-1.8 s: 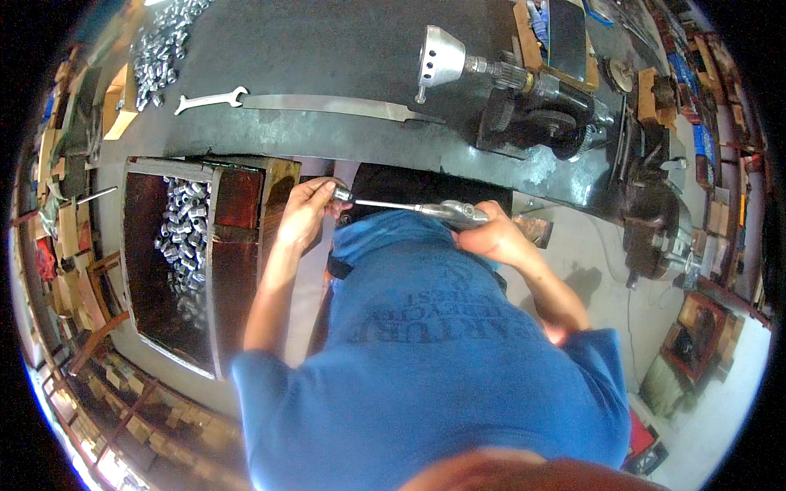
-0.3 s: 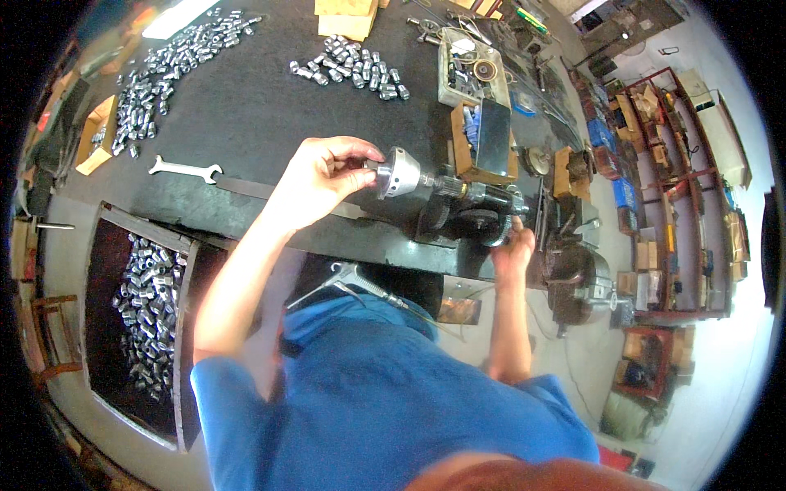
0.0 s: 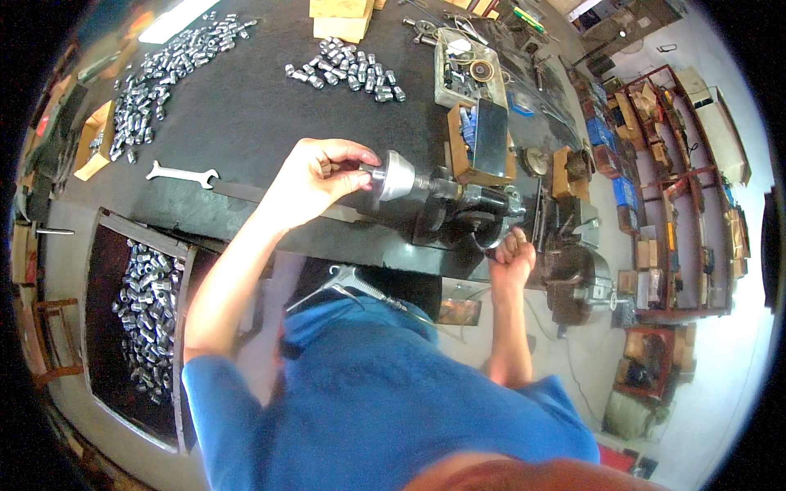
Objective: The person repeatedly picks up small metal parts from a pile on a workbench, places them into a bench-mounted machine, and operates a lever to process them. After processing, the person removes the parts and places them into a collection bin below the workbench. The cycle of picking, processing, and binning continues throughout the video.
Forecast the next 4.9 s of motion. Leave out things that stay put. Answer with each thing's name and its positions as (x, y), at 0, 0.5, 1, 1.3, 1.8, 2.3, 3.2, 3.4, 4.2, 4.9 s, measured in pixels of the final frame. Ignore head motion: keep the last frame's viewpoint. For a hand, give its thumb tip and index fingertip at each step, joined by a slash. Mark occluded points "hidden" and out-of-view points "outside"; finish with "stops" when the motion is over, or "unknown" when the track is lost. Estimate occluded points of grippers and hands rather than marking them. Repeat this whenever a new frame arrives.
small metal fitting: (372, 172) (375, 174) (376, 173) (374, 175) (374, 175) (185, 250) hidden hidden hidden hidden
small metal fitting: (314, 81) (314, 81) (314, 81) (314, 81) (314, 81) (314, 81) (327, 78) (311, 81) (374, 172) (374, 170)
machine crank handle: (504, 249) (542, 201) (513, 208) (525, 187) (504, 247) (541, 231) (503, 234) (499, 234) (502, 250) (521, 191)
silver conical machine chuck: (395, 176) (396, 177) (393, 176) (391, 178) (387, 181) (387, 177) (361, 191) (361, 191) (390, 172) (392, 174)
left hand: (366, 182)/(378, 165) (373, 177)/(374, 165) (377, 176)/(379, 166) (374, 168)/(374, 164) (365, 167)/(367, 164) (178, 255)/(173, 245) (324, 87)/(315, 77) (315, 88)/(308, 82) (367, 176)/(372, 163) (372, 178)/(375, 164)
right hand: (523, 236)/(517, 228) (563, 188)/(555, 181) (513, 199)/(506, 192) (539, 172)/(531, 168) (525, 232)/(518, 230) (571, 233)/(560, 223) (511, 225)/(508, 223) (512, 225)/(507, 222) (521, 241)/(516, 236) (534, 178)/(525, 172)

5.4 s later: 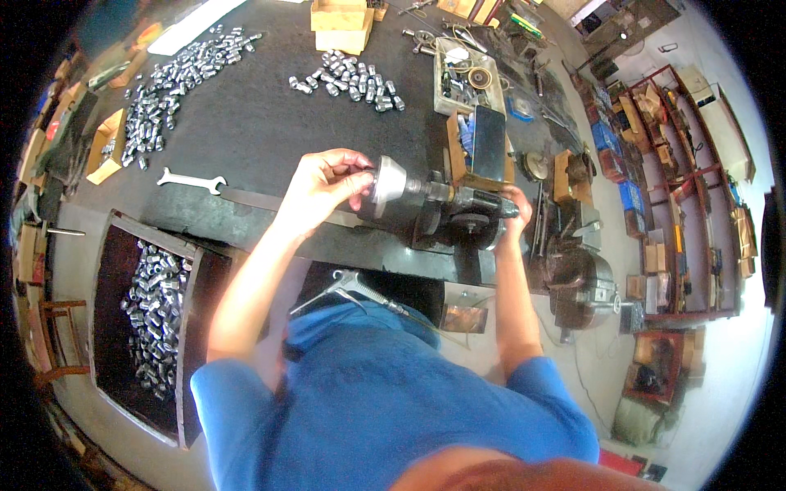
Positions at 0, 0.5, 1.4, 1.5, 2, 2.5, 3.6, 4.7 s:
small metal fitting: (371, 178) (369, 179) (285, 197) (278, 195) (226, 219) hidden hidden hidden
small metal fitting: (303, 87) (303, 87) (303, 87) (303, 87) (303, 87) (303, 87) (296, 80) (364, 176)
machine crank handle: (512, 206) (518, 261) hidden hidden hidden (499, 242) stops
left hand: (370, 181)/(371, 172) (360, 173)/(362, 170) (281, 219)/(270, 188) (284, 217)/(263, 180) (246, 229)/(216, 203) (154, 259)/(135, 253) (304, 89)/(294, 86) (353, 182)/(357, 168)
right hand: (514, 191)/(507, 186) (547, 251)/(537, 244) (537, 249)/(528, 243) (523, 239)/(515, 234) (513, 230)/(508, 225) stops

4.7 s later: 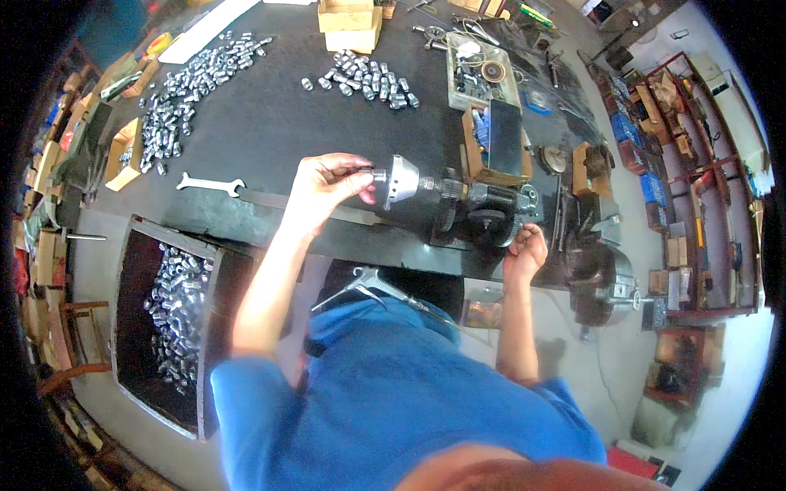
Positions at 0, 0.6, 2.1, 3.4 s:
small metal fitting: (377, 176) (386, 178) (388, 177) (335, 237)
machine crank handle: (518, 242) (524, 249) (528, 205) (553, 227)
left hand: (368, 181)/(372, 167) (378, 180)/(379, 177) (385, 177)/(385, 169) (326, 247)/(331, 220)
right hand: (531, 230)/(528, 225) (543, 236)/(535, 234) (531, 188)/(522, 184) (578, 234)/(571, 220)

